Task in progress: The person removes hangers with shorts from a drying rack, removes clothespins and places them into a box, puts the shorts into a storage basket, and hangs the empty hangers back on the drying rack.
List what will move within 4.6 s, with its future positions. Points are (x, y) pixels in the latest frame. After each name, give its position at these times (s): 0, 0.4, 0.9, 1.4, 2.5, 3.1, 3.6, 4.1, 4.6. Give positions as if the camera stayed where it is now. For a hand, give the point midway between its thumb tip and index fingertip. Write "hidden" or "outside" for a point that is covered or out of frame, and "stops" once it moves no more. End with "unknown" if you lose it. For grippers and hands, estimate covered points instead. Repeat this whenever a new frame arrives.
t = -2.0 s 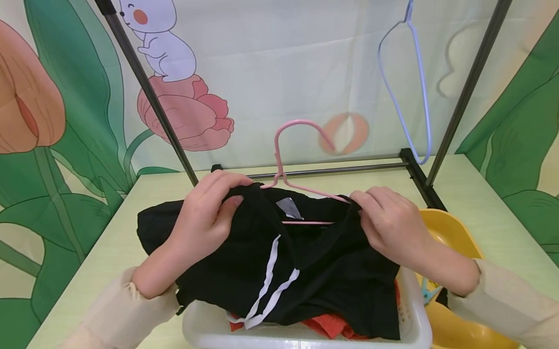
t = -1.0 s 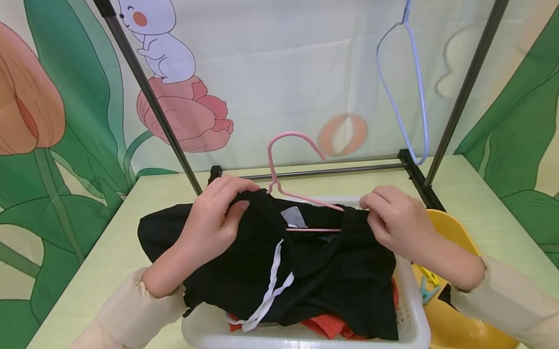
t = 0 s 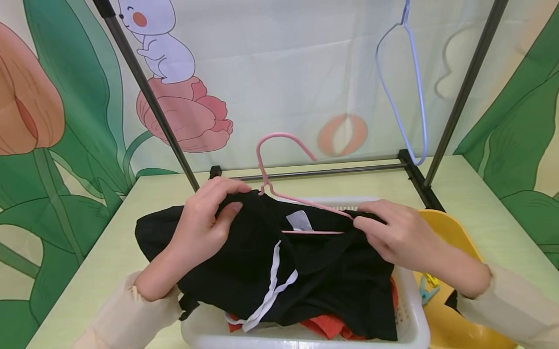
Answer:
black shorts with white drawstring: (279, 262) (278, 260) (278, 260) (281, 257) (287, 266) (289, 270) stops
pink wire hanger: (271, 199) (257, 197) (250, 194) (241, 185) (278, 195) (288, 202) (289, 204) (297, 202) (318, 197)
left hand: (242, 194) (231, 194) (226, 192) (218, 186) (250, 195) (258, 202) (259, 204) (256, 207) (252, 208)
right hand: (345, 220) (360, 217) (372, 217) (376, 219) (345, 208) (326, 198) (327, 196) (337, 191) (352, 188)

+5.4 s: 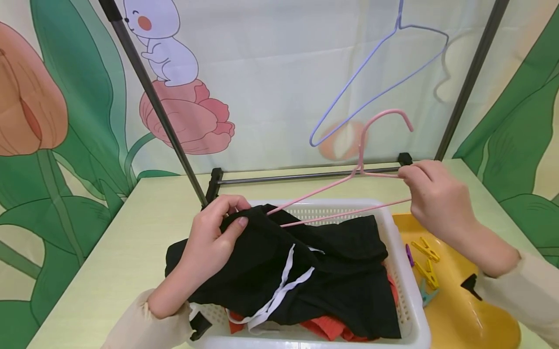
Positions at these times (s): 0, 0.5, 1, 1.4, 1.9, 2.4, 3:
pink wire hanger: (362, 182) (382, 174) (407, 170) (423, 165) (433, 148) (430, 123) hidden
right hand: (383, 177) (402, 169) (420, 165) (432, 160) (438, 143) (432, 118) unknown

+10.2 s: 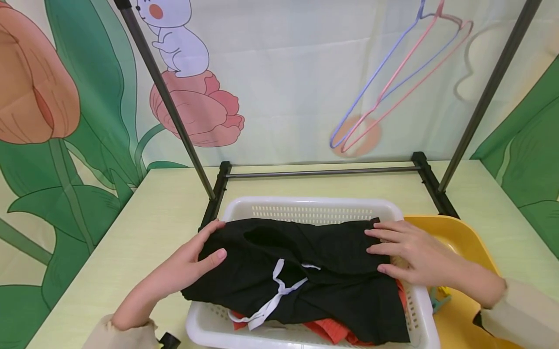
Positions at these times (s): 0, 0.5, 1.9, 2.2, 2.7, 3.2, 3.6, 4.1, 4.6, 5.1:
black shorts with white drawstring: (298, 272) (297, 272) (296, 268) (299, 267) (305, 269) (309, 272) (313, 272) (319, 272) (323, 272) hidden
left hand: (226, 229) (214, 231) (195, 220) (206, 213) (245, 220) (271, 241) unknown

